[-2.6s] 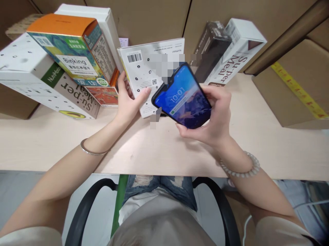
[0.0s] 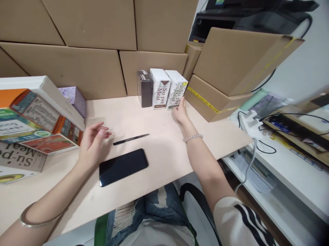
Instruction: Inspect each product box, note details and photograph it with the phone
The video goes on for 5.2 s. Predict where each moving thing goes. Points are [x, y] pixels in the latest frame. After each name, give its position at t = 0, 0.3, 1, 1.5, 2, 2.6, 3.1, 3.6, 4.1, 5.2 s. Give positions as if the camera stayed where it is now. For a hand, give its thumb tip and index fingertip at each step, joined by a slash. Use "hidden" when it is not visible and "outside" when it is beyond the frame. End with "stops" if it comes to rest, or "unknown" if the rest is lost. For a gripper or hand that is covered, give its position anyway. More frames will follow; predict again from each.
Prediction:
slim white and green Super Meal box: [176, 92] [174, 85] [170, 92] stops
orange Binking box: [26, 116] [26, 116] [20, 117] [104, 115] [119, 126] [123, 128] [114, 139] [114, 140] [114, 130] [104, 129]
left hand: [104, 130]/[102, 124] [115, 136]/[116, 131] [115, 139]/[117, 128] [105, 129]/[111, 128] [118, 144]/[107, 124] [122, 154]/[107, 124] [111, 148]/[104, 121] [108, 155]/[108, 124] [108, 134]/[109, 123] [86, 123]/[107, 118]

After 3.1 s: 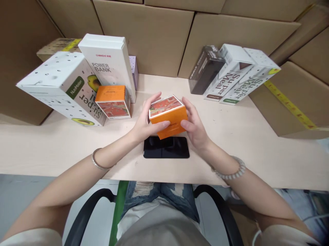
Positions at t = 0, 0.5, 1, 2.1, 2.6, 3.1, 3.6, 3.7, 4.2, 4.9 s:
black pen: hidden hidden hidden hidden [178, 124] [186, 125] [227, 112] [233, 115] [227, 128] [204, 95]
orange Binking box: [168, 117] [171, 117] [169, 107] [160, 103] [161, 103] [166, 112] [169, 113] [170, 113] [175, 121] [173, 115]
left hand: [168, 125]/[161, 95] [168, 131]/[168, 98] [167, 110]/[162, 99] [151, 91]/[164, 92] [163, 110]/[152, 88] [168, 124]/[161, 99] [171, 133]/[169, 109] [171, 135]/[170, 111] [170, 140]/[174, 112] [170, 136]/[172, 105]
right hand: [178, 124]/[179, 100] [180, 128]/[181, 96] [174, 119]/[171, 109] [175, 118]/[171, 100] [183, 124]/[177, 117] [192, 118]/[187, 118] [209, 94]/[199, 103] [191, 104]/[197, 110] [179, 117]/[190, 120] [189, 112]/[198, 119]

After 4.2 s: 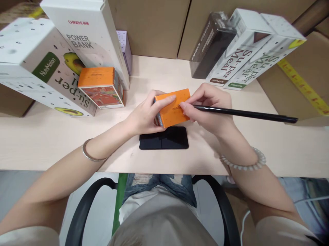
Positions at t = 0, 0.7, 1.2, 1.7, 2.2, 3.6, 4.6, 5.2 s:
black smartphone: [164, 139] [164, 139] [164, 139] [162, 138] [165, 132] [173, 102] [164, 132] [164, 132]
black pen: [239, 113] [208, 74] [183, 115] [182, 108] stops
orange Binking box: [173, 109] [171, 103] [168, 99] [156, 90] [155, 89] hidden [163, 83] [208, 79]
left hand: [168, 130]/[172, 99] [168, 126]/[169, 90] [166, 119]/[165, 84] [160, 110]/[146, 77] [161, 108]/[146, 77] unknown
right hand: [176, 103]/[190, 107] [188, 98]/[199, 106] [182, 117]/[189, 122] [173, 150]/[166, 132] [178, 145]/[169, 124] [179, 124]/[176, 89] [162, 118]/[179, 76] [195, 91]/[226, 66]

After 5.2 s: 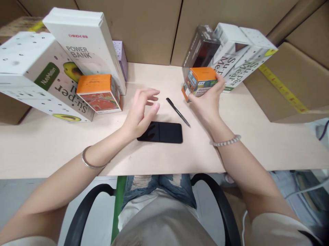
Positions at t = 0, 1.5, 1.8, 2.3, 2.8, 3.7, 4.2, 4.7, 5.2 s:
black pen: [178, 112] [178, 112] [178, 112] [178, 112] [178, 112] [178, 112] [178, 112] [178, 110] [234, 99]
orange Binking box: [99, 94] [102, 99] [153, 65] [169, 88] [181, 100] [170, 98] [159, 92] [151, 84] [158, 97]
left hand: [158, 108]/[162, 93] [155, 109]/[155, 102] [163, 112]/[160, 100] [168, 121]/[155, 91] [170, 126]/[162, 89] [163, 121]/[154, 91] [157, 102]/[160, 96] [143, 86]/[153, 92] [164, 118]/[159, 100]
right hand: [188, 94]/[214, 72] [119, 106]/[115, 93] [168, 78]/[183, 69] [186, 101]/[189, 92] [191, 103]/[183, 96] [174, 120]/[182, 89] [189, 104]/[186, 102] [181, 118]/[188, 121] [188, 102]/[203, 104]

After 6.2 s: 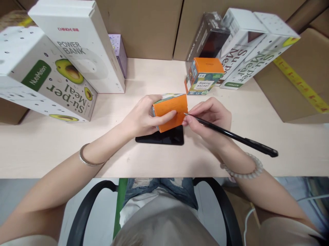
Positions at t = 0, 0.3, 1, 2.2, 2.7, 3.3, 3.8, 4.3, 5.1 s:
black smartphone: [160, 137] [160, 137] [160, 137] [158, 134] [161, 139] [185, 99] [186, 101] [161, 129] [161, 137]
black pen: [231, 135] [226, 134] [226, 129] [180, 111] stops
orange Binking box: [170, 112] [172, 113] [173, 114] [156, 92] [156, 93] [157, 98] [157, 98] [149, 85] [158, 93]
left hand: [166, 125]/[167, 112] [174, 120]/[167, 109] [174, 119]/[171, 107] [159, 112]/[148, 75] [157, 110]/[151, 77] [158, 110]/[158, 83] [158, 111]/[157, 84] [154, 104]/[134, 68] [161, 110]/[138, 70]
right hand: [183, 118]/[193, 117] [181, 115]/[189, 118] [180, 112]/[189, 117] [161, 147]/[162, 121] [170, 148]/[160, 129] [177, 127]/[196, 89] [178, 126]/[198, 93] [170, 143]/[164, 118] [163, 134]/[171, 114]

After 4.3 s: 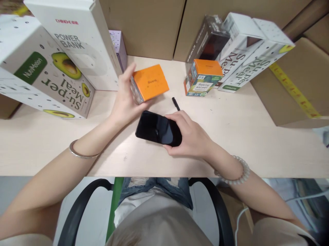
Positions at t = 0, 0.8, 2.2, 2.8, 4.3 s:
black smartphone: [159, 129] [158, 137] stops
orange Binking box: [149, 84] [157, 93] [224, 40] [227, 45] [227, 45]
white power bank box: [80, 45] [80, 45] [80, 45] [80, 45] [166, 84]
left hand: [153, 103]/[134, 66] [160, 109]/[138, 69] [163, 115]/[163, 91] [155, 110]/[150, 119] [154, 100]/[155, 84]
right hand: [167, 143]/[163, 118] [161, 134]/[169, 114] [199, 56]/outside [110, 71]/[116, 56] unknown

